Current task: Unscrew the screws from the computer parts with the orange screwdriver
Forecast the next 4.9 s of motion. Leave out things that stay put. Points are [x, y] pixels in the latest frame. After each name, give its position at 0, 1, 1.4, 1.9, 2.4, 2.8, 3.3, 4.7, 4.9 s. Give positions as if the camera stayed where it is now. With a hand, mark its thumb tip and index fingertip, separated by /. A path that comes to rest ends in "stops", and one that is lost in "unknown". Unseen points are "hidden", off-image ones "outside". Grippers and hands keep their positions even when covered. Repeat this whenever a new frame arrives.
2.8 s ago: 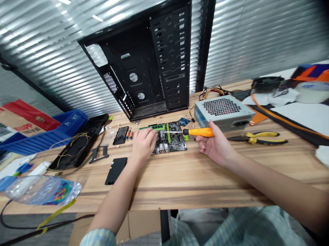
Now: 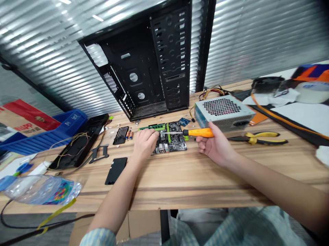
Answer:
orange screwdriver: [194, 133] [194, 132] [194, 132] [195, 131] [197, 129] [210, 114] [228, 110] [216, 121] [216, 120]
left hand: [157, 136]/[159, 134] [156, 136]/[158, 134] [155, 135]/[157, 133] [155, 134]/[156, 132] [154, 134]/[156, 132] [163, 132]/[164, 132] [187, 125]/[187, 128] [180, 120]/[175, 113] [180, 120]/[175, 113]
right hand: [208, 123]/[200, 134] [208, 123]/[199, 133] [209, 123]/[199, 133] [210, 123]/[201, 132] [212, 120]/[203, 131] [224, 118]/[219, 111] [233, 120]/[227, 111] [235, 114]/[220, 116] [235, 113]/[221, 115]

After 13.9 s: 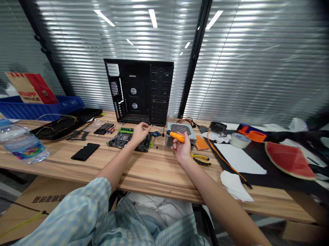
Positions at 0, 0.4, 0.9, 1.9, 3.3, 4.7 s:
right hand: [187, 131]/[177, 133] [184, 132]/[176, 131] [181, 132]/[174, 133] [181, 133]/[174, 133] [181, 133]/[173, 133] [184, 131]/[175, 133]

